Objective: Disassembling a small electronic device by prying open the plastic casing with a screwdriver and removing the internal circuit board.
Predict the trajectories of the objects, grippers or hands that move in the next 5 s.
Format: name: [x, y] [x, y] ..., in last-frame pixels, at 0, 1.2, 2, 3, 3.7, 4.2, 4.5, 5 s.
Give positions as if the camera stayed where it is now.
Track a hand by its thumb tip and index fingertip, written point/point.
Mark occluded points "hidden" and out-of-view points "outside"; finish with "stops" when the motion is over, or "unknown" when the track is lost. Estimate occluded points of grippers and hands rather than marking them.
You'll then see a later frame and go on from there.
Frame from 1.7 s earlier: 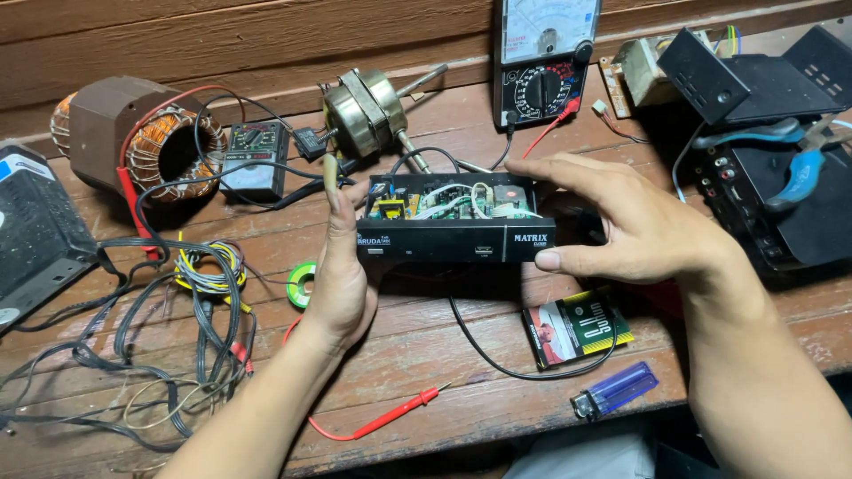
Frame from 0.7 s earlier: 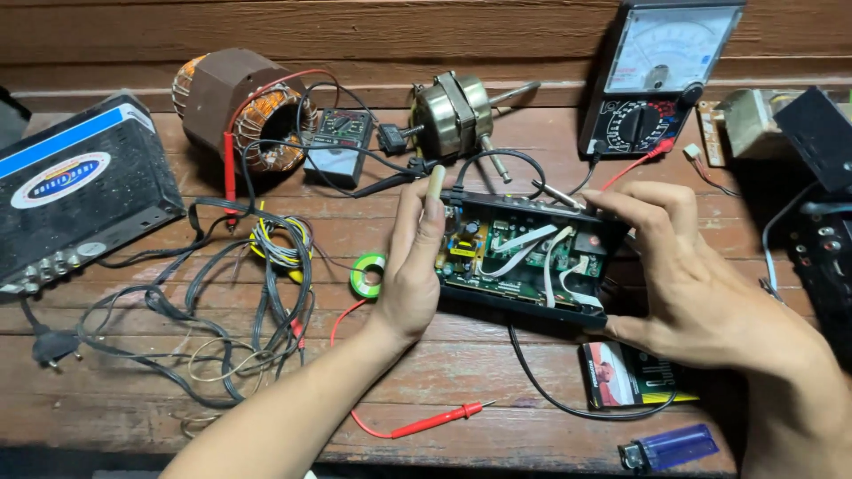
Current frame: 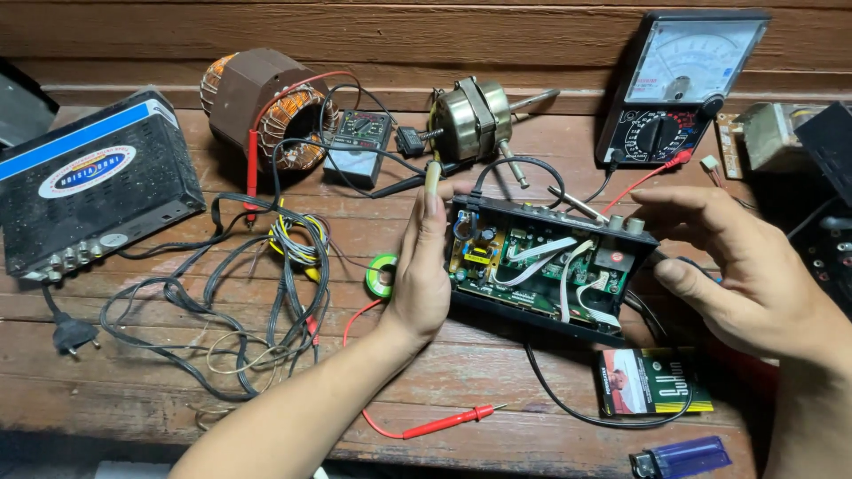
black set-top box with exposed circuit boards: [543, 269] [559, 263] [559, 267] [561, 268] [543, 225] [521, 211] [538, 236] [592, 244]
left hand: [428, 201]/[470, 186] [451, 301]/[476, 231] [455, 299]/[474, 236] [458, 283]/[458, 217] [426, 194]/[444, 174] [479, 215]/[479, 186] [500, 230]/[504, 209] [493, 233]/[507, 216]
right hand: [661, 263]/[645, 196] [657, 288]/[630, 240] [654, 293]/[628, 243] [646, 296]/[626, 249] [651, 223]/[626, 219] [620, 262]/[596, 234] [623, 267]/[600, 220] [643, 222]/[617, 210]

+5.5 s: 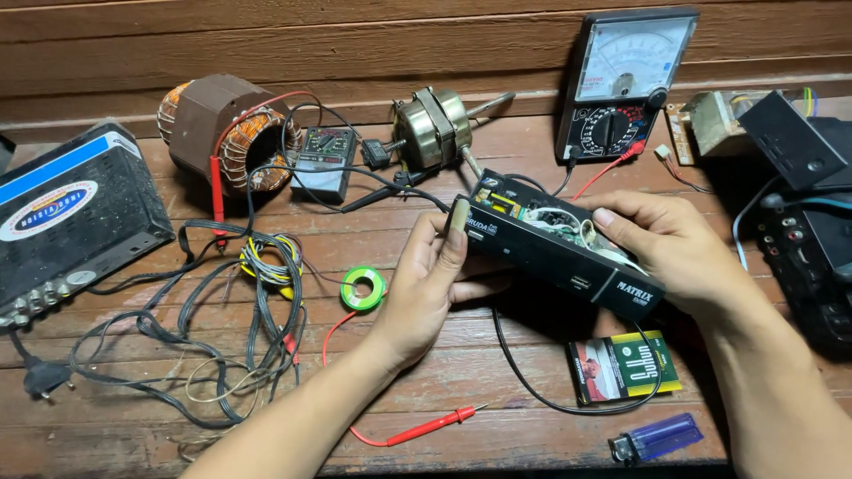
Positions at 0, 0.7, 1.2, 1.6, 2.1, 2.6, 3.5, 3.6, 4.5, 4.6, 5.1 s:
black set-top box with exposed circuit boards: [562, 245] [512, 253] [525, 252] [522, 248] [566, 245] [564, 245] [500, 226] [485, 230] [495, 303] [502, 298] [542, 215]
left hand: [462, 236]/[466, 235] [515, 282]/[428, 198] [442, 232]/[439, 183] [424, 242]/[416, 173] [448, 283]/[449, 186] [452, 284]/[448, 187] [467, 247]/[421, 186] [451, 231]/[422, 173] [476, 248]/[496, 224] [468, 231]/[500, 223] [405, 206]/[437, 193]
right hand: [596, 217]/[567, 212] [575, 241]/[554, 219] [577, 234]/[552, 217] [579, 232]/[553, 215] [606, 214]/[578, 206] [605, 215]/[579, 205] [575, 233]/[564, 198] [555, 269]/[546, 217] [558, 285]/[544, 234] [565, 273]/[554, 227] [619, 217]/[617, 175]

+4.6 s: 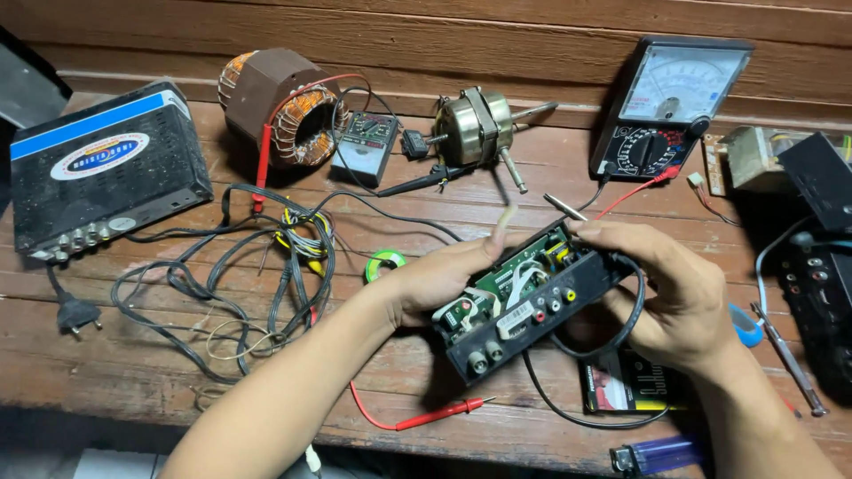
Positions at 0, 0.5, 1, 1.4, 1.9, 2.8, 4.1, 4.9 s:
black set-top box with exposed circuit boards: [528, 301] [578, 226] [564, 225] [564, 225] [563, 226] [563, 230] [547, 286] [534, 233]
left hand: [503, 232]/[530, 229] [447, 199]/[472, 193] [497, 226]/[476, 208] [494, 226]/[479, 211] [493, 227]/[477, 205] [479, 219]/[474, 203] [505, 237]/[530, 234] [518, 269]/[500, 222]
right hand: [597, 282]/[592, 237] [653, 237]/[659, 195] [619, 240]/[643, 198] [621, 239]/[641, 198] [625, 237]/[640, 201] [626, 241]/[641, 201] [614, 266]/[633, 236] [650, 257]/[640, 217]

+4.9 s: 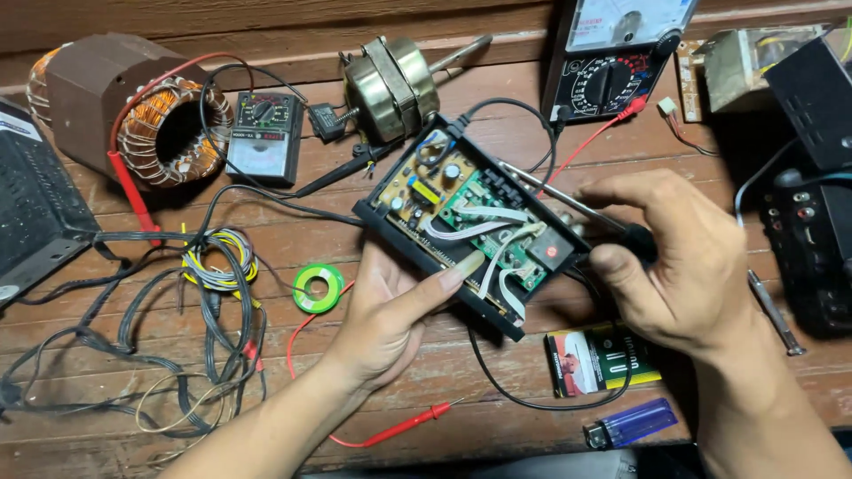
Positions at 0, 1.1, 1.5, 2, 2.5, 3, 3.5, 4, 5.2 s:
black set-top box with exposed circuit boards: [473, 226] [486, 248] [470, 258] [471, 259] [468, 263] [476, 262] [476, 264] [479, 272] [476, 275]
left hand: [457, 279]/[434, 214] [383, 223]/[396, 187] [402, 219]/[403, 188] [403, 214]/[411, 206] [419, 232]/[398, 203] [444, 252]/[397, 181] [497, 327]/[481, 273] [501, 320]/[462, 256] [496, 344]/[456, 245]
right hand: [604, 258]/[595, 193] [553, 327]/[589, 148] [534, 324]/[550, 162] [534, 331]/[546, 161] [569, 244]/[568, 209] [552, 256]/[545, 236] [549, 264]/[534, 249] [527, 263]/[539, 265] [530, 267]/[535, 268]

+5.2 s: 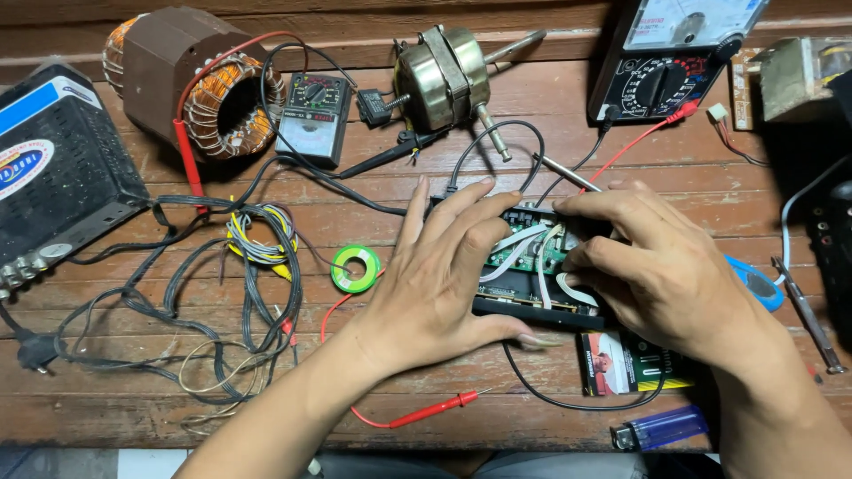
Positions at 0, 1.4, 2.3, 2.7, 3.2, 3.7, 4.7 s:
black set-top box with exposed circuit boards: [523, 266] [545, 263] [551, 275] [555, 287] stops
left hand: [539, 335]/[507, 234] [482, 244]/[465, 208] [498, 323]/[492, 260] [504, 350]/[502, 269] [503, 346]/[504, 272] [507, 347]/[505, 270] [510, 345]/[507, 272]
right hand: [579, 262]/[582, 263] [644, 225]/[634, 194] [655, 289]/[644, 252] [657, 299]/[645, 262] [658, 300]/[648, 263] [661, 300]/[669, 243] [663, 300]/[679, 251]

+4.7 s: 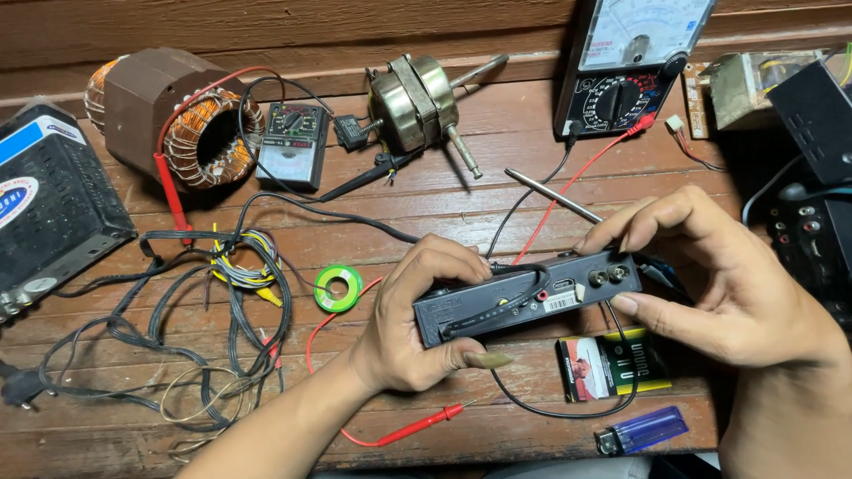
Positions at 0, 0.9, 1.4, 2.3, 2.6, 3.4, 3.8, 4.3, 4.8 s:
black set-top box with exposed circuit boards: [527, 294] [526, 293] [499, 258] [490, 234] [497, 240] [531, 204] [523, 204] [531, 209] [534, 232]
left hand: [480, 352]/[478, 282] [486, 346]/[474, 281] [432, 262]/[432, 239] [367, 207]/[393, 182] [383, 218]/[430, 174] [441, 252]/[456, 235] [443, 251]/[453, 238] [433, 242]/[452, 238] [402, 237]/[400, 197]
right hand: [628, 301]/[638, 254] [626, 303]/[639, 249] [630, 248]/[652, 201] [579, 252]/[577, 219] [566, 264]/[566, 211] [606, 223]/[576, 194] [595, 235]/[572, 194] [589, 250]/[576, 200] [576, 274]/[585, 212]

